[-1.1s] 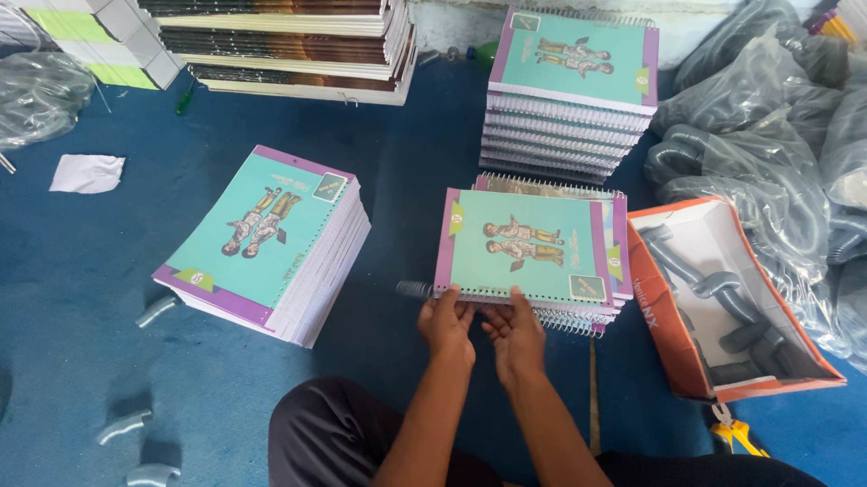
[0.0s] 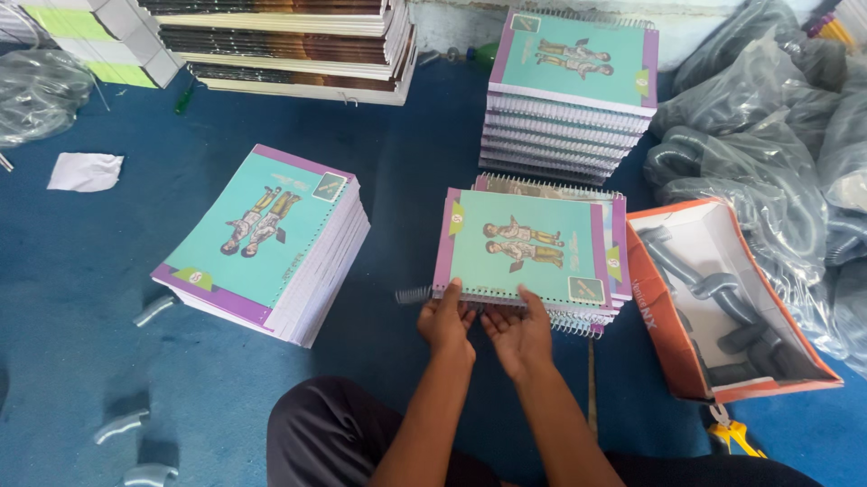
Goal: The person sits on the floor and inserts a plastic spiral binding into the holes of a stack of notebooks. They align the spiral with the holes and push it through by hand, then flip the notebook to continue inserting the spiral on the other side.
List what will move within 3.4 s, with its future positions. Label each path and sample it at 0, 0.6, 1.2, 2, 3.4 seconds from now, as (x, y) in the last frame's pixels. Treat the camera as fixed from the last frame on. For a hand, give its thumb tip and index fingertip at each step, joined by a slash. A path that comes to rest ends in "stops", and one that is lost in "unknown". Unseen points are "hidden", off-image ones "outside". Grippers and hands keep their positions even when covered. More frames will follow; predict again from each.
left hand: (457, 283)/(453, 291) (451, 291)/(446, 285) (452, 291)/(447, 283) (481, 286)/(471, 289) (440, 287)/(447, 280)

